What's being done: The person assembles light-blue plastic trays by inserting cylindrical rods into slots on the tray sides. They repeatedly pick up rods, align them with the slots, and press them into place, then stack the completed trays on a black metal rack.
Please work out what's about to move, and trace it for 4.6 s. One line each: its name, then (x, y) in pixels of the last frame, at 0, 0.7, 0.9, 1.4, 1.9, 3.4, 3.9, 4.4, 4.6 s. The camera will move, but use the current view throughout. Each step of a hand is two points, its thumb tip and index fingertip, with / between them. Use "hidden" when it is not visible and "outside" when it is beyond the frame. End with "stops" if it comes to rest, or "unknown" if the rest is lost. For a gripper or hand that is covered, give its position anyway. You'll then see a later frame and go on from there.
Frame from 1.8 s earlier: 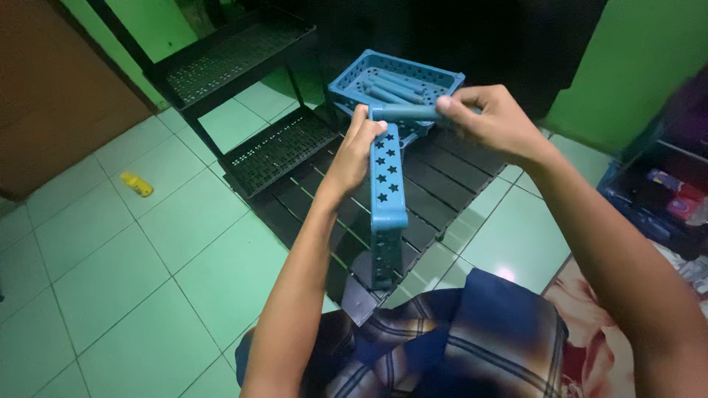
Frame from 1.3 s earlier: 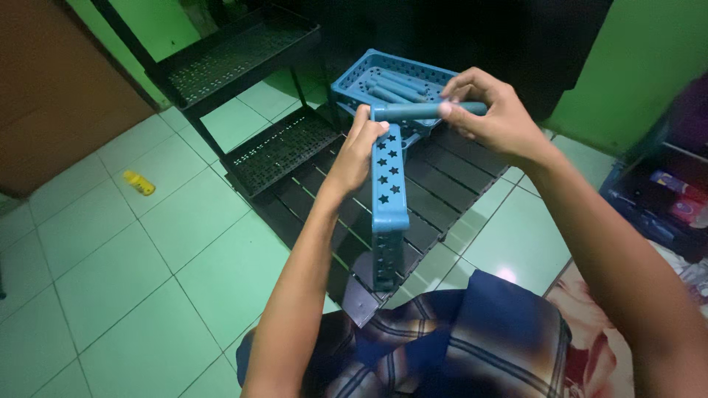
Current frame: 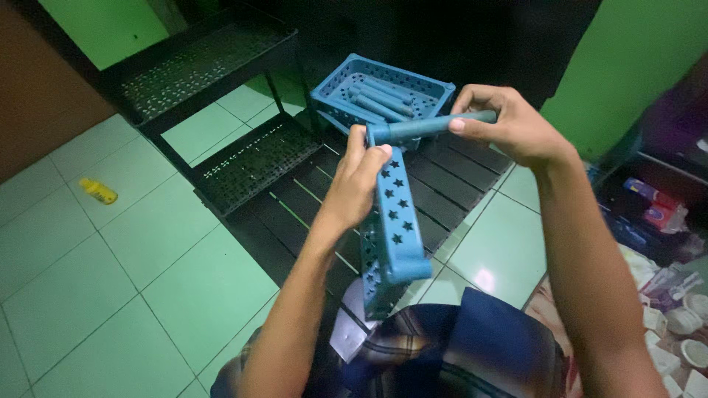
blue star-perforated tray: (389, 227) (386, 217) (383, 214) (403, 230) (421, 234) (370, 215) stops
blue tray holding rods: (382, 97) (382, 97) (382, 97) (382, 97) (382, 97) (382, 97) (385, 93) (404, 74) (419, 107)
long blue rod: (440, 125) (403, 85) (401, 87) (389, 88) stops
left hand: (391, 162)/(390, 157) (366, 150)/(371, 145) (364, 147)/(371, 143) (402, 139)/(397, 136) (358, 153)/(358, 141) (297, 226)/(301, 215) (306, 230)/(294, 213) (305, 230)/(292, 211) (301, 225)/(291, 210)
right hand: (449, 129)/(456, 125) (416, 89)/(421, 74) (418, 99)/(419, 82) (468, 188)/(439, 173) (490, 219)/(484, 190) (439, 155)/(446, 151) (425, 115)/(430, 123) (450, 107)/(454, 121) (479, 132)/(480, 149)

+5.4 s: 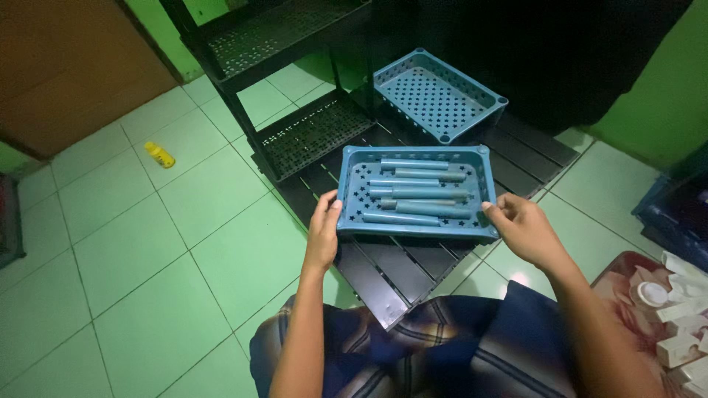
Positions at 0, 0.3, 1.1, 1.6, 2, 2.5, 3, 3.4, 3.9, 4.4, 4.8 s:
blue tray holding rods: (416, 191) (420, 191) (418, 192) (419, 186) (418, 188) (433, 171) (458, 208) (475, 181) (457, 175) (475, 155) (479, 111)
blue tray with short feet: (438, 96) (438, 96) (438, 96) (438, 92) (505, 59) (513, 86) (448, 143) (384, 155) (353, 166) (345, 177) (362, 186)
left hand: (336, 203)/(343, 194) (338, 200)/(345, 198) (348, 203)/(340, 191) (359, 204)/(343, 186) (355, 206)/(341, 188) (364, 164)/(354, 151) (333, 144)/(361, 149) (295, 190)/(314, 175) (271, 212)/(291, 193) (264, 222)/(284, 203) (281, 218)/(300, 209)
right hand: (486, 207)/(489, 221) (488, 199)/(492, 214) (469, 122)/(465, 140) (459, 122)/(452, 134) (523, 120)/(512, 124) (566, 147)/(554, 146) (537, 163)/(509, 163) (509, 167)/(506, 188) (482, 181)/(484, 194) (527, 172)/(517, 182) (516, 136)/(509, 152)

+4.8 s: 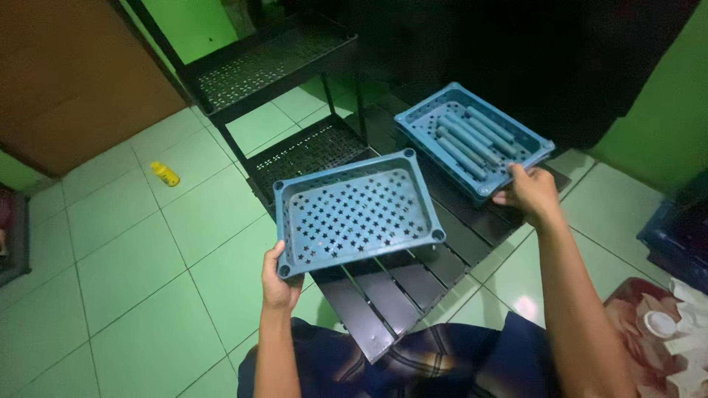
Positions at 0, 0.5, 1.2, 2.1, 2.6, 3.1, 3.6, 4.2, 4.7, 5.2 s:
blue tray holding rods: (473, 140) (432, 117) (428, 111) stops
blue tray with short feet: (357, 213) (365, 224) (370, 220) (417, 229) (444, 250) (416, 250) (417, 248) (430, 251) (431, 259) (434, 260)
left hand: (277, 244)/(297, 235) (285, 253)/(303, 239) (290, 249)/(308, 235) (325, 262)/(357, 254) (302, 268)/(341, 287) (407, 164)/(410, 150) (406, 158)/(414, 153) (411, 156)/(417, 166) (409, 158)/(417, 169) (420, 163)/(422, 171)
right hand: (511, 164)/(505, 179) (468, 132)/(465, 147) (475, 144)/(470, 159) (529, 197)/(510, 204) (491, 127)/(487, 153) (431, 141)/(424, 160) (422, 132)/(422, 158) (430, 131)/(432, 157) (435, 134)/(437, 162) (439, 140)/(444, 159)

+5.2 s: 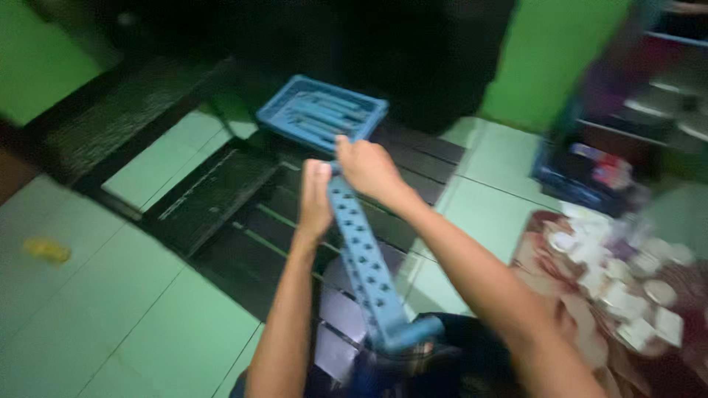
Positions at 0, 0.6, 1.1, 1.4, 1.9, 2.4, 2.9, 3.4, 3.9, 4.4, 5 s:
blue tray with short feet: (364, 259) (350, 256) (355, 261) (356, 264) (357, 261) (342, 237) (326, 245) (333, 240) (338, 237) (329, 240) (338, 242)
left hand: (323, 169)/(329, 176) (322, 167)/(327, 161) (321, 171)/(326, 166) (321, 171)/(326, 168) (325, 170)/(330, 168) (305, 165)/(312, 161) (289, 157)/(299, 154) (283, 153)/(297, 160) (295, 154)/(305, 160) (297, 150)/(317, 157) (298, 151)/(315, 160)
right hand: (335, 143)/(347, 158) (334, 139)/(345, 164) (340, 138)/(350, 163) (336, 141)/(346, 165) (338, 140)/(346, 162) (318, 141)/(333, 159) (302, 134)/(316, 154) (302, 133)/(316, 149) (314, 142)/(320, 139) (322, 129)/(333, 156) (322, 125)/(332, 153)

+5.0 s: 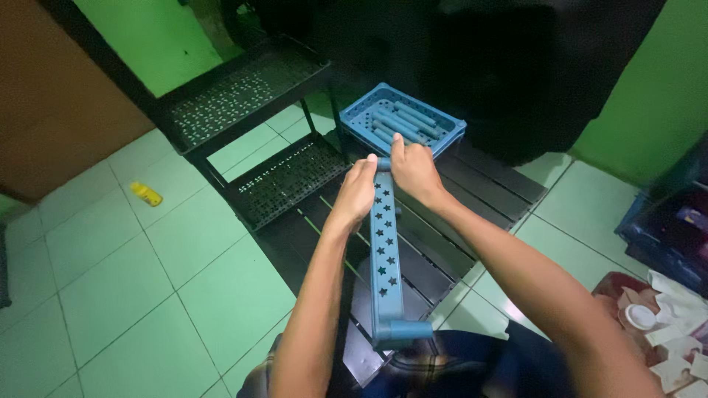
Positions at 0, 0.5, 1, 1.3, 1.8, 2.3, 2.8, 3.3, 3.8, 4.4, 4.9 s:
right hand: (396, 138)/(399, 165) (394, 135)/(392, 171) (396, 147)/(397, 167) (397, 149)/(400, 170) (404, 142)/(396, 162) (391, 165)/(394, 169) (393, 165)/(395, 161) (407, 164)/(400, 158) (407, 159)/(403, 175) stops

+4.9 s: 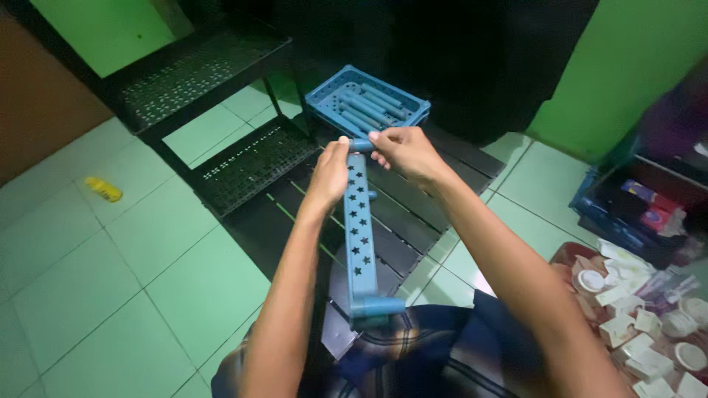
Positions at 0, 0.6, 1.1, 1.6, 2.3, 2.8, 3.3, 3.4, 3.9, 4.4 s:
short blue foot peg: (370, 145) (364, 144) (366, 146) (367, 145) (369, 145) (366, 146) (370, 146) (374, 146) (378, 147) (399, 128)
right hand: (371, 134)/(372, 152) (373, 140)/(371, 139) (372, 136)/(372, 153) (375, 140)/(371, 149) (371, 122)/(379, 157) (371, 141)/(377, 151) (375, 132)/(383, 153) (384, 125)/(381, 163) (379, 155)/(384, 147) (404, 134)/(408, 126)

